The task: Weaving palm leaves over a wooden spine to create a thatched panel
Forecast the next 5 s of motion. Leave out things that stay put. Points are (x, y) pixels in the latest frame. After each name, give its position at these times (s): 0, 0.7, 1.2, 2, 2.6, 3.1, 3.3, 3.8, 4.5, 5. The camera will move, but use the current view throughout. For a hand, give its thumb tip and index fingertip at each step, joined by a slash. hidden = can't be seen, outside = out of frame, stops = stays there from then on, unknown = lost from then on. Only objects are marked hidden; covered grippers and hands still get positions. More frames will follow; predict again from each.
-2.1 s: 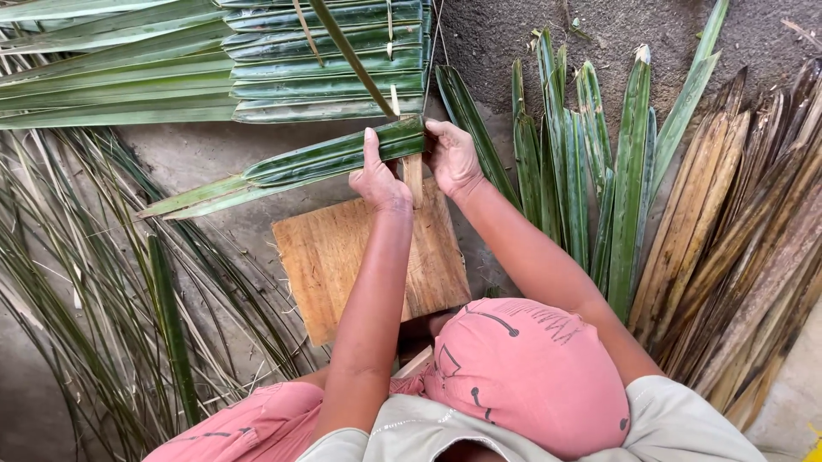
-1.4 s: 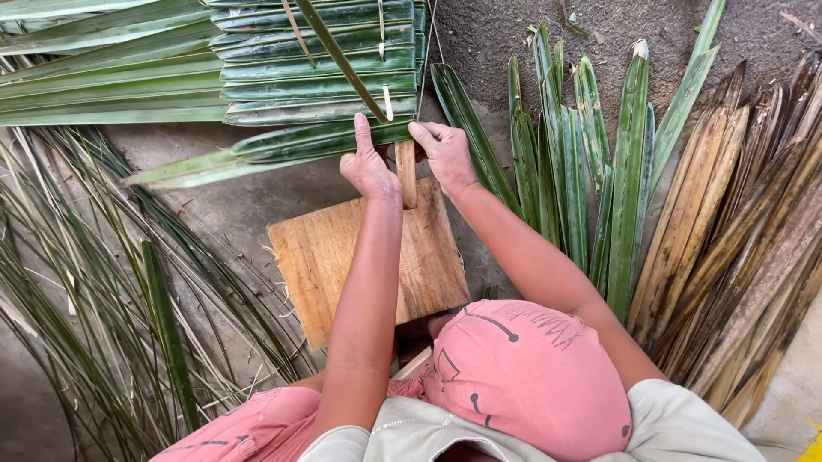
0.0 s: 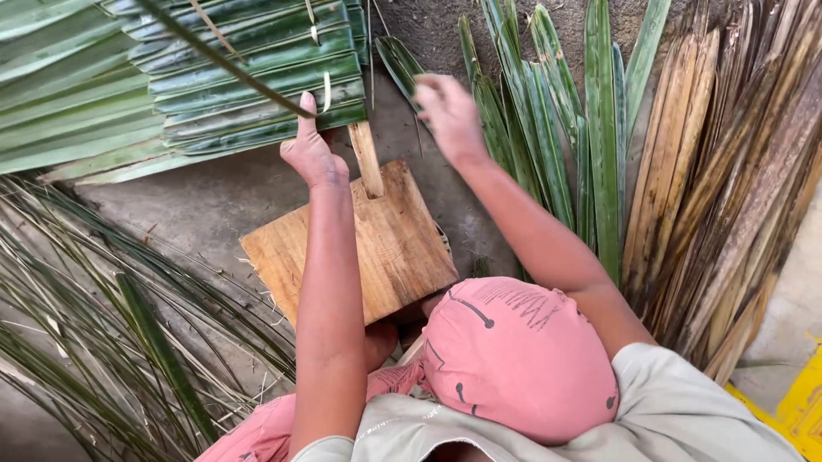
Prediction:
green palm leaf: (263, 131) (253, 142) (240, 152) stops
green palm leaf: (403, 72) (403, 72) (467, 209) (307, 173) (310, 170) (298, 170) (302, 167) (299, 168) (310, 158) (291, 166)
left hand: (302, 99)/(306, 117) (286, 111)/(304, 128) (324, 177)/(329, 178) (298, 164)/(303, 169) (289, 165)/(294, 172) (339, 151)/(332, 152) (339, 151)/(330, 151) (343, 144)/(330, 144) (342, 145)/(338, 149) (321, 147)/(322, 163)
right hand: (421, 92)/(416, 76) (460, 192)/(477, 158) (549, 210)/(541, 187) (370, 153)/(368, 144) (371, 153)/(373, 136) (371, 152)/(374, 134) (375, 134)/(368, 120) (390, 155)/(388, 133) (353, 147)/(377, 151) (336, 151)/(340, 142)

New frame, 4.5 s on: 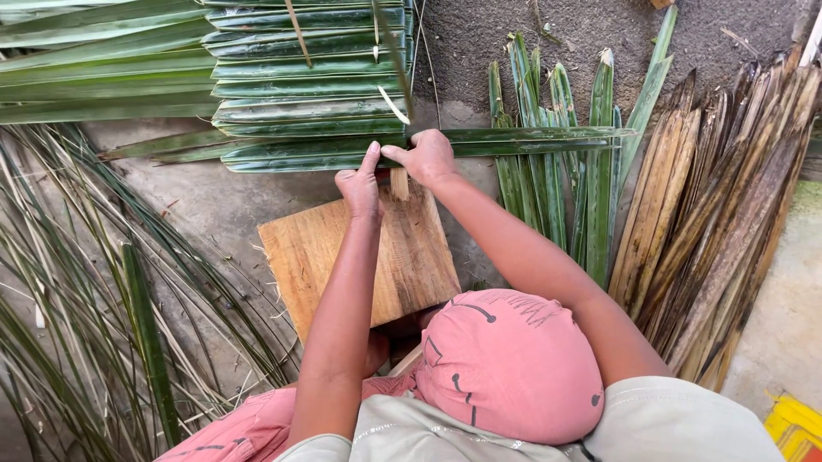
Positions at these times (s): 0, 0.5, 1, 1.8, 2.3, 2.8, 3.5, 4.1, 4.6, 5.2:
green palm leaf: (353, 151) (322, 158) (298, 158) (286, 174) (302, 169) (304, 169) (300, 170) (297, 172) (303, 171) (300, 162)
left hand: (375, 149)/(369, 154) (355, 148)/(351, 164) (218, 171)/(220, 168) (348, 156)/(345, 163) (362, 148)/(349, 152) (359, 148)/(349, 152) (357, 146)/(345, 151) (356, 148)/(344, 151) (354, 156)/(344, 161) (359, 138)/(344, 148)
right hand: (385, 153)/(405, 161) (369, 153)/(373, 147) (366, 154)/(378, 160) (358, 163)/(374, 163) (391, 170)/(394, 178) (396, 161)/(393, 169) (392, 163)/(380, 141) (397, 148)/(382, 147) (395, 169)/(393, 175) (394, 150)/(392, 157)

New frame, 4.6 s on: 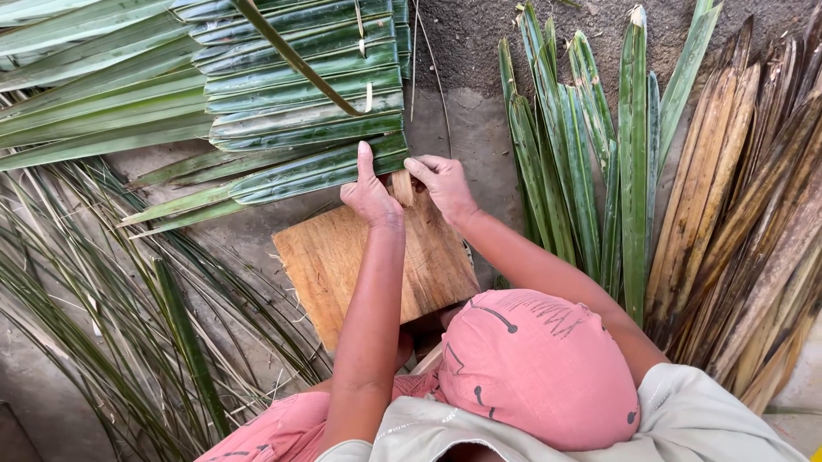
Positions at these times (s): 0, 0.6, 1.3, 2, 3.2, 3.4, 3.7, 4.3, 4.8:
green palm leaf: (316, 171) (311, 163) (313, 158) (290, 166) (278, 160) (280, 163) (279, 166) stops
long thin stitching strip: (302, 67) (302, 67) (302, 67) (302, 67) (302, 67) (302, 67) (317, 71) (313, 135) (308, 96)
thatched palm panel on wooden spine: (299, 69) (299, 69) (302, 83) (280, 87) (269, 86) (269, 92) stops
left hand: (365, 151)/(356, 156) (366, 132)/(354, 144) (368, 131)/(357, 138) (348, 131)/(334, 135) (341, 121)/(336, 130) (337, 128)/(338, 131) (334, 131)/(329, 129) (333, 131)/(334, 132) (337, 125)/(335, 136)
right hand: (406, 161)/(405, 168) (403, 142)/(402, 149) (410, 112)/(414, 112) (349, 112)/(359, 94) (345, 117)/(353, 114) (370, 81)/(383, 76) (264, 95)/(252, 79) (242, 12)/(240, 16) (333, 118)/(336, 116)

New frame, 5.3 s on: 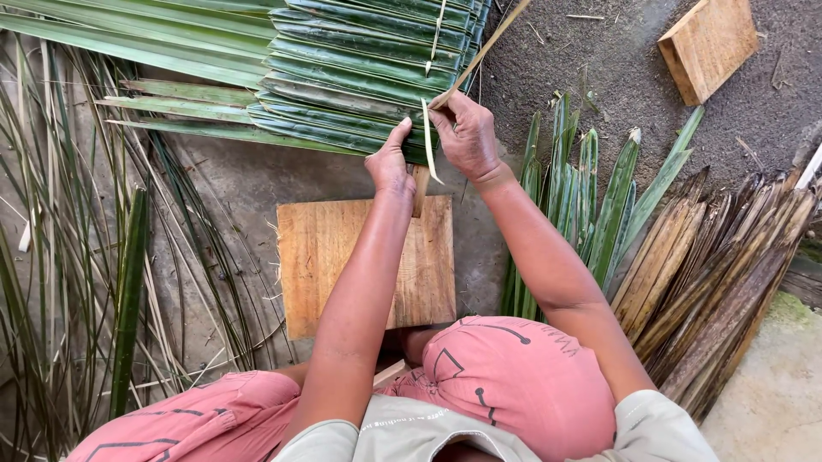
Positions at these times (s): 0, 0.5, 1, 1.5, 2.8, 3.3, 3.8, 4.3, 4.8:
green palm leaf: (331, 133) (324, 128) (327, 121) (330, 130) (325, 118) (323, 118) (324, 119) (333, 120) (327, 127)
long thin stitching strip: (469, 71) (404, 97) (382, 161) (429, 99) (359, 104) (360, 106) (382, 147) (387, 154) (397, 156)
thatched palm panel on wooden spine: (360, 69) (355, 63) (360, 54) (373, 14) (374, 45) (374, 46) (373, 49) (376, 50) (360, 50)
left hand: (408, 119)/(395, 126) (410, 114)/(400, 125) (405, 111)/(402, 114) (414, 111)/(389, 108) (425, 95)/(404, 124) (423, 103)/(408, 120) (422, 110)/(405, 115) (426, 104)/(407, 109) (403, 109)/(396, 127)
right hand: (429, 109)/(429, 108) (416, 108)/(422, 109) (424, 107)/(427, 101) (425, 126)/(427, 112) (425, 115)/(419, 125) (423, 117)/(421, 130) (428, 124)/(429, 140) (429, 125)/(432, 144) (413, 129)/(412, 129)

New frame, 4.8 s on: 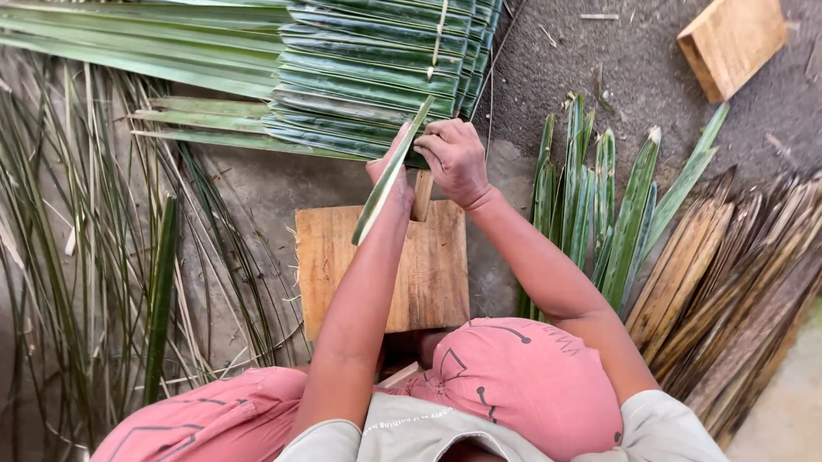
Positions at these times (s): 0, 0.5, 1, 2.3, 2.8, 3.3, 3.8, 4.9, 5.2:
green palm leaf: (337, 144) (338, 139) (342, 136) (323, 137) (336, 144) (345, 145) (346, 146) (352, 144) (358, 145)
long thin stitching strip: (396, 167) (380, 155) (272, 182) (392, 126) (405, 165) (392, 148) (399, 150) (443, 169) (397, 171)
thatched palm panel on wooden spine: (366, 72) (367, 60) (374, 45) (367, 51) (367, 70) (372, 64) (377, 67) (379, 69) (383, 70)
left hand: (408, 124)/(402, 142) (401, 129)/(389, 135) (393, 130)/(393, 143) (372, 120)/(366, 128) (398, 136)/(397, 146) (411, 135)/(409, 163) (416, 133)/(416, 155) (422, 136)/(413, 154) (425, 133)/(416, 141)
right hand: (416, 142)/(415, 143) (386, 225)/(382, 220) (523, 208)/(511, 237) (342, 117)/(345, 113) (417, 163)/(396, 155) (420, 182)/(424, 182) (429, 182)/(426, 163) (414, 196)/(427, 224) (415, 207)/(430, 236)

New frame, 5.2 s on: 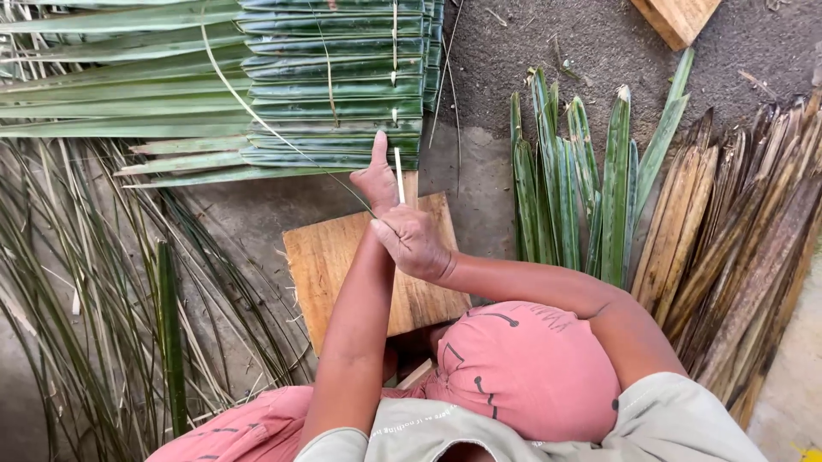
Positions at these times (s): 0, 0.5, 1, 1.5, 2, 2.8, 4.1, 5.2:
green palm leaf: (324, 159) (316, 139) stops
green palm leaf: hidden hidden hidden (569, 213) (570, 205) (419, 209) (371, 176) (375, 175)
long thin stitching strip: (347, 186) (344, 104) stops
thatched palm panel on wooden spine: (334, 80) (323, 67) stops
left hand: (383, 136)/(377, 146) (377, 157)/(396, 174) (371, 185)/(370, 182) (368, 195)/(369, 190) (365, 198)/(367, 193) (424, 212)/(424, 218) (297, 174)/(299, 185) (356, 165)/(352, 177)
right hand: (375, 217)/(396, 242) (436, 211)/(438, 175) (524, 247)/(530, 233) (562, 227)/(584, 219) (571, 224)/(576, 221) (477, 250)/(468, 238) (391, 178)/(395, 165) (388, 176)/(389, 162)

